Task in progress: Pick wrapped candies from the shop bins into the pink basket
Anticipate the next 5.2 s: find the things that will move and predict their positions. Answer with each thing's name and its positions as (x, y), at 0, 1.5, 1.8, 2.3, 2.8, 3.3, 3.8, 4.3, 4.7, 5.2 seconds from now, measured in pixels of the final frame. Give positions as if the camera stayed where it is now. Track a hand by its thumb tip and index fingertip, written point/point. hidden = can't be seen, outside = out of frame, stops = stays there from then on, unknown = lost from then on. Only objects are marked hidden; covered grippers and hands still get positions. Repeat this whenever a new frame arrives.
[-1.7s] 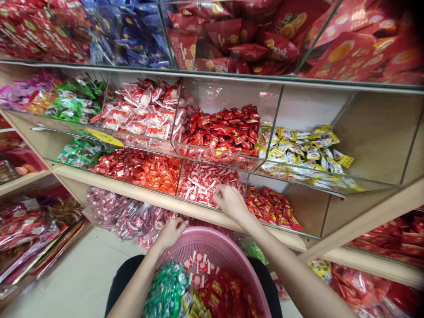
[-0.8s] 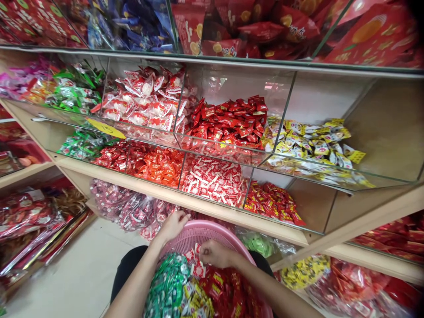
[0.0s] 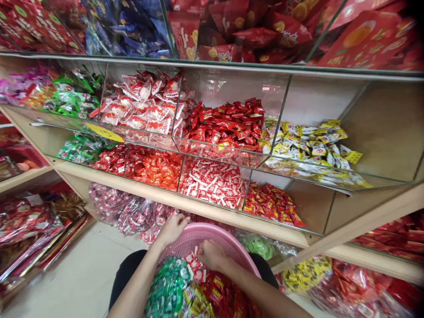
pink plastic basket: (207, 276) (209, 274) (208, 275) (207, 275) (208, 274) (209, 270) (209, 266) (209, 270) stops
red and white wrapped candy: hidden hidden (198, 228) (188, 252) (187, 257) hidden hidden hidden hidden hidden
red and white wrapped candy: hidden hidden hidden hidden hidden hidden hidden (190, 236) (198, 252) hidden
right hand: (202, 256)/(201, 261) (207, 194)/(213, 196) (198, 235)/(204, 236) (189, 258)/(194, 256) (194, 251)/(195, 257) (197, 199)/(195, 203) (200, 191)/(201, 197) (200, 225)/(201, 230) (207, 249)/(206, 254) unknown

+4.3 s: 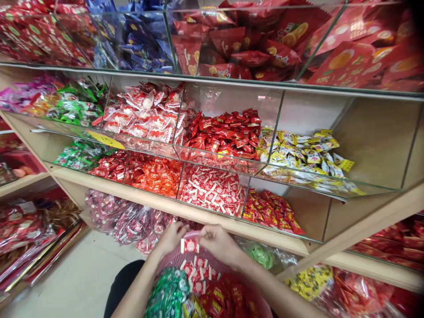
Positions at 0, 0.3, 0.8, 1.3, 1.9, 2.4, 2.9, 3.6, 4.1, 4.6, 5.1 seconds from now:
red and white wrapped candy: (190, 246) (197, 263) hidden hidden hidden hidden hidden hidden hidden hidden hidden
red and white wrapped candy: hidden hidden hidden hidden hidden (213, 198) (197, 252) (194, 261) hidden hidden hidden
right hand: (200, 234)/(201, 239) (206, 259)/(206, 264) unknown

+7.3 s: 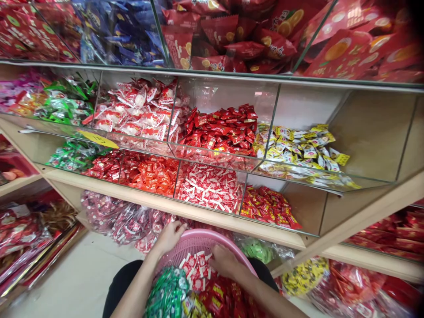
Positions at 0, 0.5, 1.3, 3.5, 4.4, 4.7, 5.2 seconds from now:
right hand: (213, 260)/(211, 257) (211, 256)/(207, 252) (202, 252)/(200, 256) (209, 262)/(210, 259) (205, 257)/(209, 255) (206, 206)/(207, 209) (221, 195)/(215, 199)

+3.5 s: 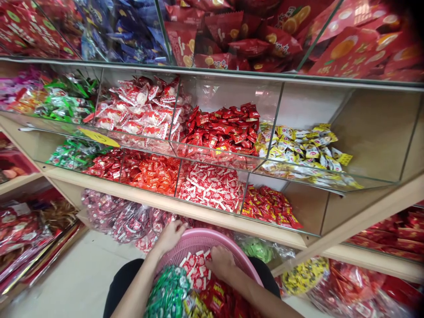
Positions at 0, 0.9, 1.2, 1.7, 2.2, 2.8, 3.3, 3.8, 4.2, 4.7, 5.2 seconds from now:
red and white wrapped candy: hidden hidden hidden hidden (215, 192) (210, 262) (212, 259) (211, 258) hidden hidden hidden
right hand: (210, 261)/(210, 258) (205, 256)/(209, 254) (207, 205)/(208, 208) (221, 194)/(215, 198) (217, 195)/(214, 190) (211, 272)/(209, 262) (215, 267)/(214, 259) (214, 267)/(214, 262) (213, 272)/(211, 267) (219, 262)/(214, 248) (208, 249)/(209, 240)

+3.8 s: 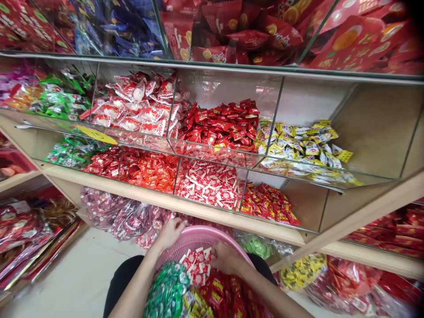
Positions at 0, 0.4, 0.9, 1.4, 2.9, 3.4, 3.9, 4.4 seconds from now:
right hand: (213, 264)/(213, 259) (212, 268)/(210, 264) (218, 259)/(213, 245) (206, 246)/(208, 237) (204, 263)/(203, 269) (201, 268)/(198, 271) (195, 249)/(197, 251) (222, 200)/(224, 203)

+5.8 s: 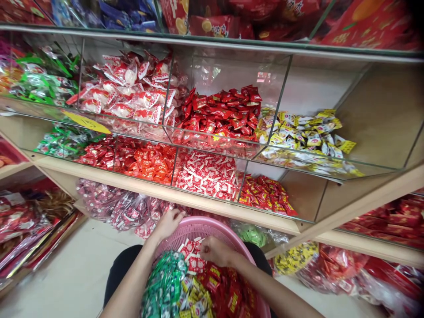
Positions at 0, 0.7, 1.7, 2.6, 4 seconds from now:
pink plastic basket: (205, 271) (204, 269) (205, 268) (204, 268) (203, 262)
right hand: (206, 256)/(205, 261) (207, 254)/(205, 259) (220, 184)/(216, 184) (208, 246)/(208, 242) (208, 235)/(208, 234)

